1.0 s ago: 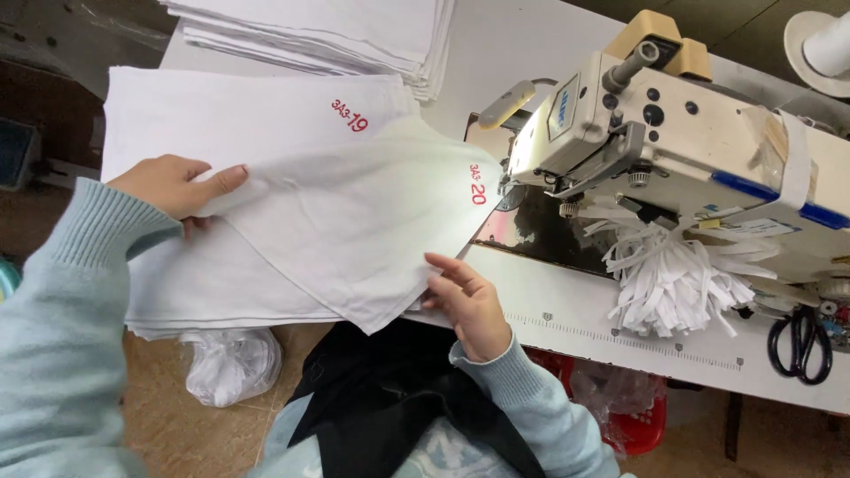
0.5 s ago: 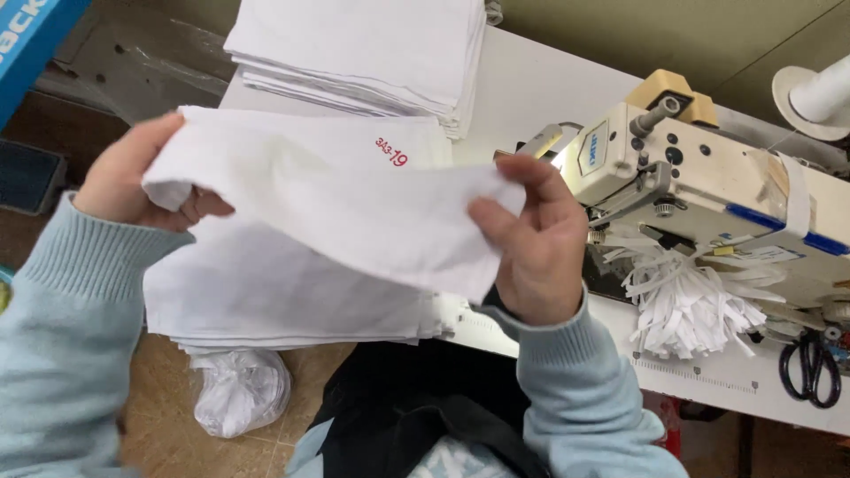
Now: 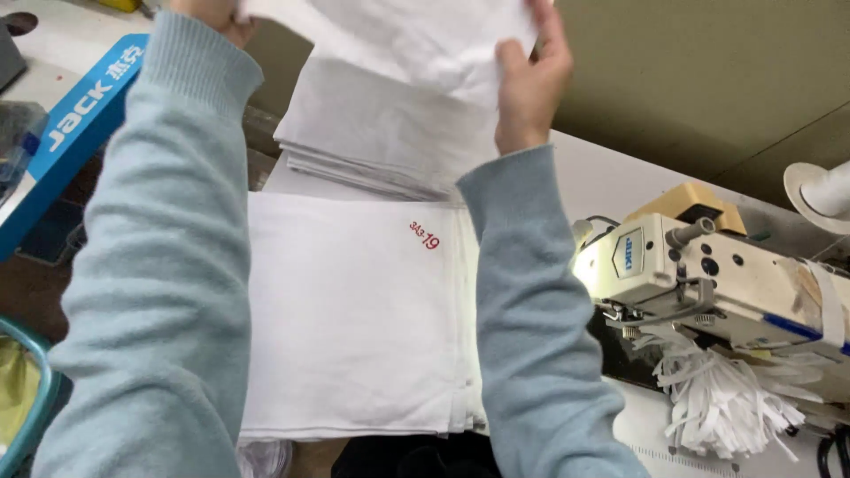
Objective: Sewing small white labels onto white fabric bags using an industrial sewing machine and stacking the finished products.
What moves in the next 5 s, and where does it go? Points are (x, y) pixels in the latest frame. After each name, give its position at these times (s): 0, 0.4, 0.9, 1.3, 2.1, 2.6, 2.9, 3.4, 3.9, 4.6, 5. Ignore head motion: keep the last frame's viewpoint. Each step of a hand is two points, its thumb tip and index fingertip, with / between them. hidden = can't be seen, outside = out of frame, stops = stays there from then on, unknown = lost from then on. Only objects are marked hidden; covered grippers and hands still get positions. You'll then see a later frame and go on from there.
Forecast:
white fabric bag marked 3A3-20: (398, 33) (396, 99) (396, 109) (400, 116) (404, 135) stops
narrow white label strip: hidden hidden hidden hidden hidden hidden hidden (815, 412) outside (758, 451) (749, 463)
right hand: (503, 51)/(516, 6) (473, 160)/(473, 135) (479, 167)/(480, 142) (475, 176)/(472, 161) (443, 242)/(454, 238) (626, 389)/(634, 393) (758, 393)/(769, 387) (784, 383)/(788, 388) outside (749, 444)/(728, 429) (774, 451)/(754, 441)

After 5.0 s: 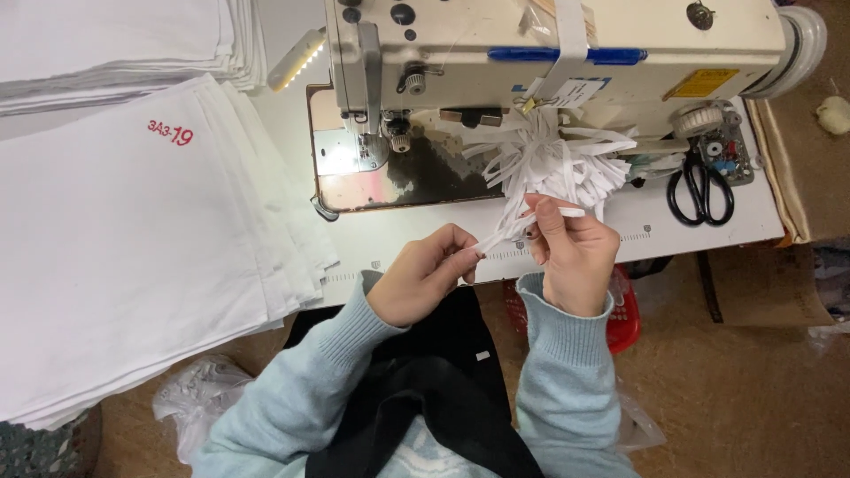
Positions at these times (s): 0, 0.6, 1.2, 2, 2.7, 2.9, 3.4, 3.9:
narrow white label strip: (526, 222) (515, 226) (507, 227) (499, 214) (519, 212) (533, 214) (569, 131) (557, 145)
left hand: (474, 250)/(474, 260) (443, 258)/(443, 271) (431, 240)/(418, 254) (483, 199)/(470, 201) (549, 187)/(533, 192) (552, 194)/(541, 193) (553, 144)/(544, 137) (544, 165)/(535, 146)
right hand: (542, 199)/(532, 199) (570, 191)/(547, 191) (581, 198)/(560, 199) (534, 195)/(523, 193) (577, 209)/(570, 183) (540, 220)/(549, 192) (589, 145)/(588, 140) (556, 167)/(547, 153)

